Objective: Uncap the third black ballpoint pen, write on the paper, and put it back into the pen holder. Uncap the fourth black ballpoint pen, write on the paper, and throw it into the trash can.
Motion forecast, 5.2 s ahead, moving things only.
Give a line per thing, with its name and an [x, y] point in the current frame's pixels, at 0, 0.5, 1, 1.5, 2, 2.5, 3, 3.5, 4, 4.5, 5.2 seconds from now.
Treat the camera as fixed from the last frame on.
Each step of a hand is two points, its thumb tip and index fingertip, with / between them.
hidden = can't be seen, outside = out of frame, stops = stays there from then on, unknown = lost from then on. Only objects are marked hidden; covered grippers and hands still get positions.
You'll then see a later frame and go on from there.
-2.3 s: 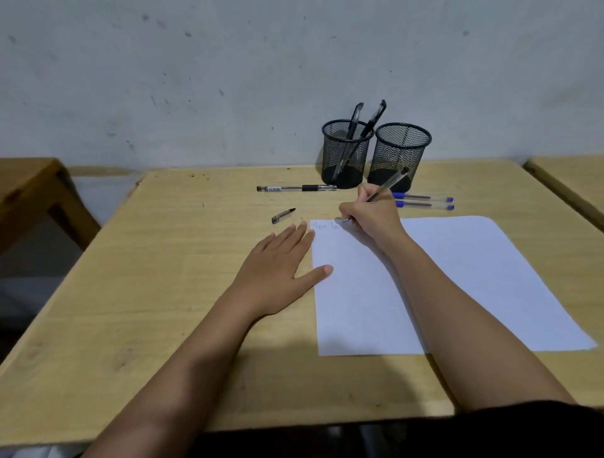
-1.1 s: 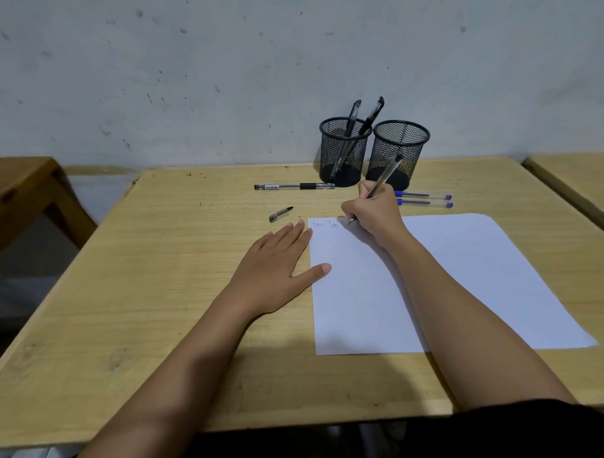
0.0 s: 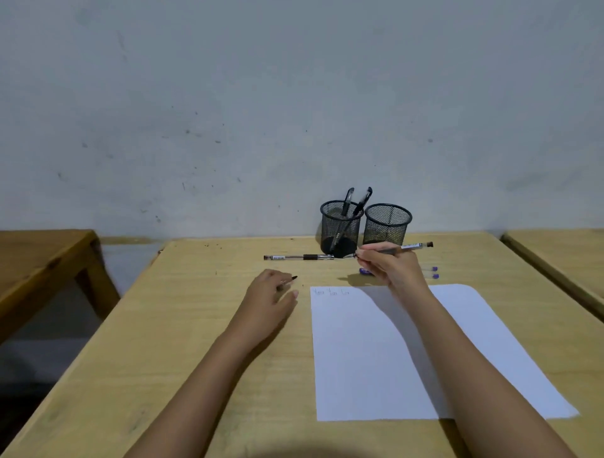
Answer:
black ballpoint pen: [389, 250] [378, 267] [368, 267] [364, 261] [347, 250] [391, 179] [363, 196] [361, 203] [352, 217] stops
black ballpoint pen: [298, 257] [298, 257] [298, 257] [298, 257] [298, 257] [298, 257] [298, 257] [298, 257] [298, 257] [295, 258] [300, 235]
clear and black pen cap: [286, 281] [302, 279] [320, 275] [321, 274] [317, 226] [423, 154] [381, 174] [377, 184] [365, 197] stops
clear and black pen cap: [326, 257] [326, 257] [326, 257] [326, 257] [326, 257] [326, 257] [326, 257] [326, 257] [326, 257] [316, 258] [302, 260]
left hand: [296, 290]/[293, 277] [306, 283]/[308, 278] [324, 280]/[326, 267] [324, 282]/[326, 267] [321, 232]/[321, 220] [346, 215]/[326, 199] [347, 219]/[333, 201] [346, 220]/[336, 203] [345, 216]/[325, 199] [275, 276]/[252, 260] [275, 277]/[255, 262]
right hand: [358, 255]/[360, 251] [345, 271]/[345, 268] [333, 272]/[334, 267] [332, 270]/[333, 265] [360, 275]/[362, 263] [374, 184]/[379, 183] [355, 191]/[359, 191] [355, 196]/[360, 196] [372, 191]/[374, 188] [302, 251]/[295, 249] [296, 232]/[297, 232]

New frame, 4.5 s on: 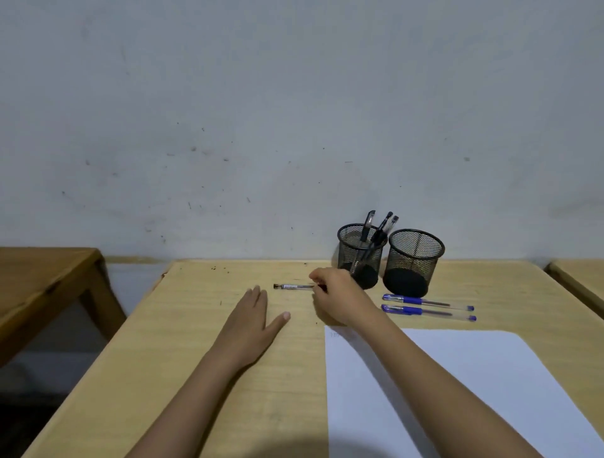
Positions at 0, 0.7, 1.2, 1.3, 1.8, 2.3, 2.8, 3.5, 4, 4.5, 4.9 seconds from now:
black ballpoint pen: [310, 286] [316, 263] [353, 282] [364, 282] [432, 278] [428, 307] [425, 309] [420, 307] [409, 302] stops
clear and black pen cap: [334, 289] [317, 293] [310, 295] [318, 295] [300, 290] [301, 309] [307, 310] [306, 316] stops
left hand: [287, 310]/[262, 288] [287, 312]/[266, 290] [313, 301]/[318, 297] [318, 300]/[324, 296] [288, 296]/[299, 297] [303, 312]/[303, 303] [302, 310]/[304, 301] [338, 363]/[326, 318] [343, 379]/[328, 327] stops
right hand: [318, 282]/[310, 277] [312, 262]/[313, 262] [339, 285]/[347, 284] [339, 288]/[346, 289] [407, 282]/[413, 285] [396, 304]/[406, 310] [396, 304]/[404, 309] [377, 317]/[392, 314] [379, 324]/[398, 320] stops

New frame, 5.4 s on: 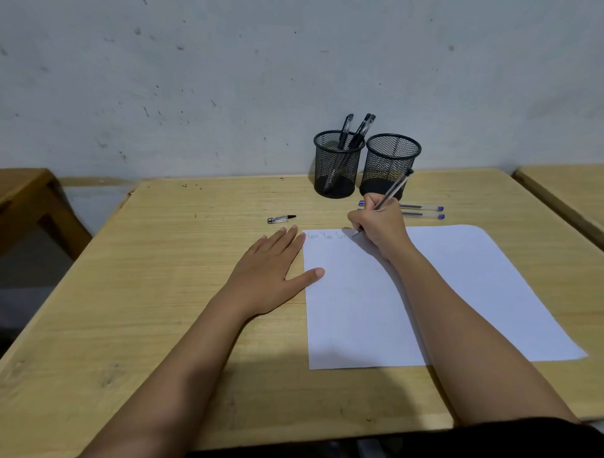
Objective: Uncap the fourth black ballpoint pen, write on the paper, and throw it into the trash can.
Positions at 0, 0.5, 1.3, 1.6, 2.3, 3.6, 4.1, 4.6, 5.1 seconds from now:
black ballpoint pen: [384, 200] [390, 206] [363, 193] [362, 188] [390, 195] outside outside hidden hidden
clear and black pen cap: [281, 219] [281, 219] [292, 208] [294, 203] [333, 203] outside outside hidden hidden
left hand: [318, 268]/[305, 228] [319, 267]/[306, 226] [291, 216]/[292, 209] [300, 209]/[302, 199] [331, 211]/[336, 195] outside outside outside outside
right hand: [355, 226]/[373, 216] [352, 214]/[370, 213] [332, 196]/[333, 195] [333, 188]/[332, 190] [351, 200]/[358, 197] outside outside outside outside

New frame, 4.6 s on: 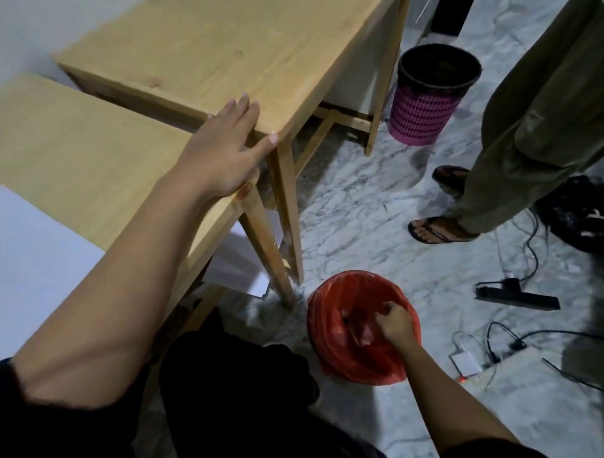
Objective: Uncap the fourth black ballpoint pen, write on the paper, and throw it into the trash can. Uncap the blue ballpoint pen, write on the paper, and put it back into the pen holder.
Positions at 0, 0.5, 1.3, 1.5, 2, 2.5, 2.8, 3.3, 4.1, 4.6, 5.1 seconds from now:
left hand: [275, 134]/[256, 96] [253, 134]/[236, 109] outside outside outside outside outside outside unknown
right hand: [376, 317]/[384, 310] [382, 251]/[388, 241] outside outside outside outside outside outside outside outside outside

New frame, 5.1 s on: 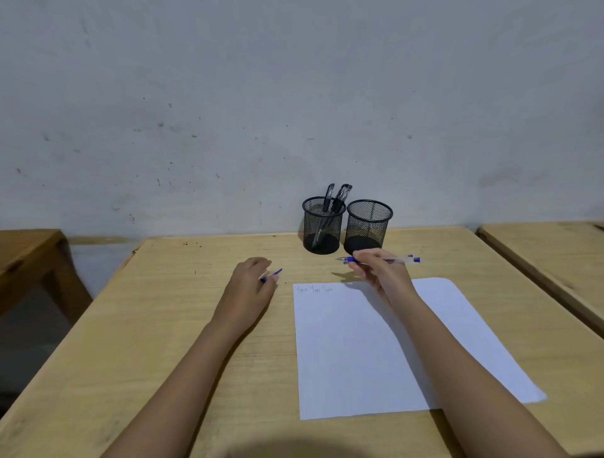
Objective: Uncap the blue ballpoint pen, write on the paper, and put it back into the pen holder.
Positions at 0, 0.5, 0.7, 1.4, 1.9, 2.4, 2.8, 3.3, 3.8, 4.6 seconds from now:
blue ballpoint pen: [379, 260] [367, 266] [365, 260] [363, 258] [364, 261] [364, 261] [364, 261] [373, 260] [370, 250] [366, 245]
clear and blue pen cap: [271, 276] [272, 276] [272, 276] [272, 276] [272, 276] [272, 276] [272, 276] [272, 276] [272, 276] [304, 259]
left hand: [276, 274]/[272, 261] [312, 320]/[300, 283] [313, 319]/[301, 282] [313, 318]/[301, 282] [312, 319]/[301, 283] [312, 318]/[301, 283] [312, 319]/[300, 283] [312, 318]/[300, 281] [300, 296]/[299, 287] [304, 261]/[307, 256]
right hand: [353, 255]/[355, 256] [338, 277]/[357, 272] [341, 281]/[357, 272] [340, 281]/[353, 274] [340, 279]/[356, 272] [342, 279]/[359, 270] [342, 278]/[361, 268] [347, 273]/[366, 267] [342, 250]/[345, 246] [335, 250]/[338, 246]

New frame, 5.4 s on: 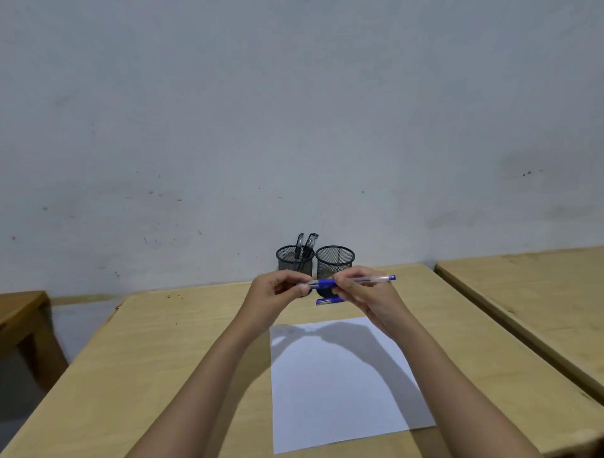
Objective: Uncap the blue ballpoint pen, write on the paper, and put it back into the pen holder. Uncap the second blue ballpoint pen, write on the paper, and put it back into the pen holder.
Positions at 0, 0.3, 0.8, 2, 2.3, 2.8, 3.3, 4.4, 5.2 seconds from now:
blue ballpoint pen: [349, 281] [340, 296] [386, 239] [337, 261] stops
blue ballpoint pen: [345, 298] [345, 298] [345, 298] [345, 298] [345, 298] [363, 294] [361, 279] [350, 304] [349, 303]
clear and blue pen cap: [309, 285] [310, 275] [408, 228] [335, 240] stops
clear and blue pen cap: [324, 301] [324, 301] [324, 301] hidden hidden [339, 294] [323, 283] [254, 322] [254, 325]
left hand: [308, 289]/[312, 281] [310, 276]/[312, 267] [338, 281]/[323, 262] [344, 273]/[322, 255] [344, 274]/[322, 254] [338, 275]/[328, 261] [324, 286]/[331, 280] [251, 324]/[253, 315] [257, 328]/[255, 316]
right hand: [336, 280]/[336, 280] [347, 310]/[348, 301] [367, 246]/[376, 242] [359, 260]/[362, 255] [359, 294]/[357, 288] [376, 296]/[373, 296] [374, 279]/[374, 275] [326, 305]/[327, 306] [328, 301]/[328, 302]

